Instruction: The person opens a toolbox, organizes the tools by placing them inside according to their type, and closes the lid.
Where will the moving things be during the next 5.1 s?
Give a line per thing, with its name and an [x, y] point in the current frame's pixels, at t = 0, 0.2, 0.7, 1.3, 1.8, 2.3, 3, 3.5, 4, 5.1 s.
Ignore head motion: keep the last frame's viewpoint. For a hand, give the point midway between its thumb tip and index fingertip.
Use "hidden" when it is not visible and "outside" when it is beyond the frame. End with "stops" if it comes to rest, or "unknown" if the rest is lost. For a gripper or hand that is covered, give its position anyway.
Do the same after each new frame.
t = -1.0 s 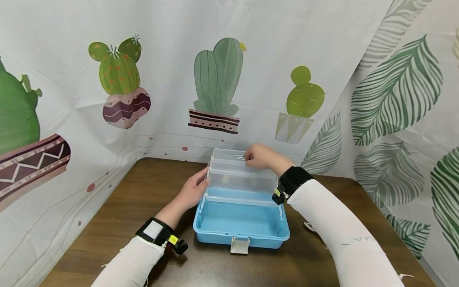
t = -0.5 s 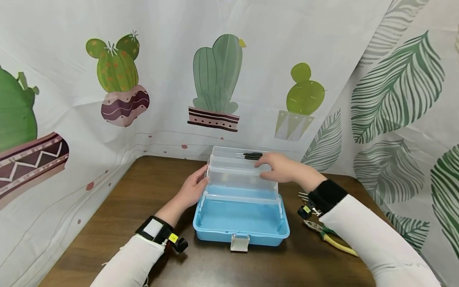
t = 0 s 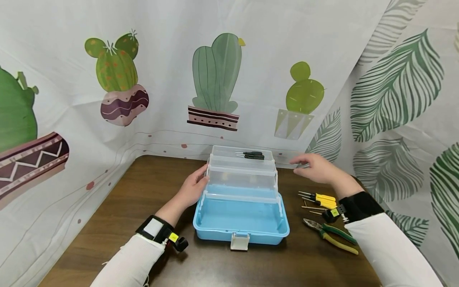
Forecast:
yellow-handled screwdriver: [318, 196] [318, 196] [318, 196] [318, 196] [319, 195] [318, 196] [319, 195] [319, 195] [314, 182] [277, 153]
right hand: [289, 167] [301, 170] [315, 185] [318, 193] [318, 196] [318, 197] [318, 197] [319, 196] [311, 182] [276, 155]

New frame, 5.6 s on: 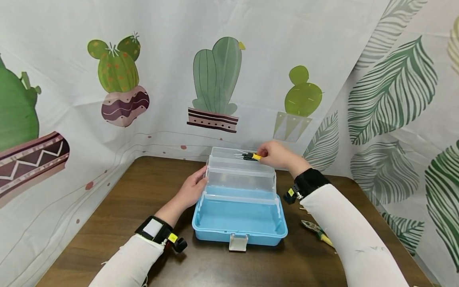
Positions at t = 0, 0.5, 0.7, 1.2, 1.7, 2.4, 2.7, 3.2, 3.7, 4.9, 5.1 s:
yellow-handled screwdriver: [256, 157] [248, 162] stops
right hand: [256, 158] [250, 163] [251, 163] [251, 163] [250, 164] [251, 165] [251, 165] [250, 165] [249, 166] [312, 200] [313, 202]

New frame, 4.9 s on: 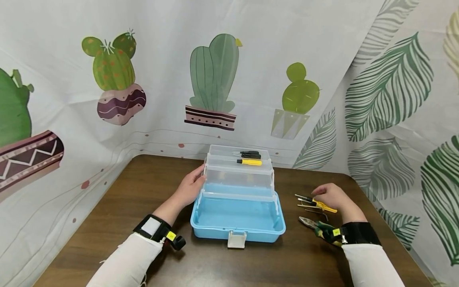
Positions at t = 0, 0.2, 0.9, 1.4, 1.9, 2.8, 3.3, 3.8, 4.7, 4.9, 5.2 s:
yellow-handled screwdriver: [313, 200] [313, 200] [312, 199] [311, 198] [311, 197] [310, 196] [305, 180] [289, 160] [247, 156] [244, 158] [242, 160]
right hand: [310, 196] [310, 199] [310, 198] [309, 198] [308, 198] [309, 197] [302, 181] [285, 161] [243, 157] [241, 160] [239, 161]

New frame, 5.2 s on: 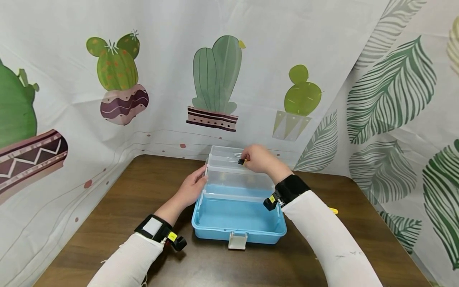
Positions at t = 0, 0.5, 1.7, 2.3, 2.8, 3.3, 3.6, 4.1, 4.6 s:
right hand: [240, 162] [239, 165] [241, 166] [239, 168] [236, 172] [250, 183] [265, 184] [300, 191] [320, 200]

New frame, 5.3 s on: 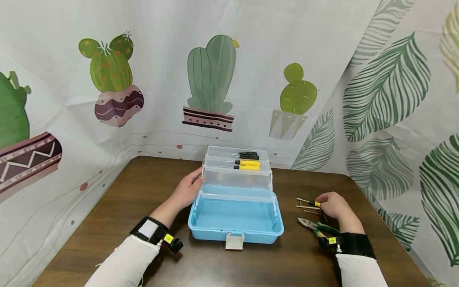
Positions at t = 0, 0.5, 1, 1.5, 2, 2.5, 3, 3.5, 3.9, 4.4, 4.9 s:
yellow-handled screwdriver: [317, 204] [317, 203] [318, 203] [319, 201] [321, 195] [321, 188] [318, 181] [302, 177] [290, 181] [279, 177] [258, 156]
right hand: [317, 203] [316, 204] [317, 205] [319, 204] [319, 199] [316, 192] [311, 184] [297, 179] [285, 181] [274, 179] [255, 159]

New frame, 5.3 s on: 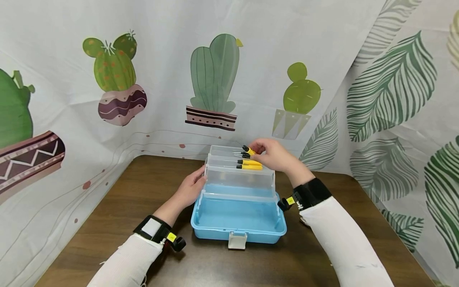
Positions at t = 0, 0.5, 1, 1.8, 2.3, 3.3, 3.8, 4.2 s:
yellow-handled screwdriver: [250, 151] [244, 156] [243, 160] [243, 165] stops
right hand: [247, 153] [242, 158] [242, 161] [243, 164] [244, 166] [245, 167] [240, 167] [244, 171]

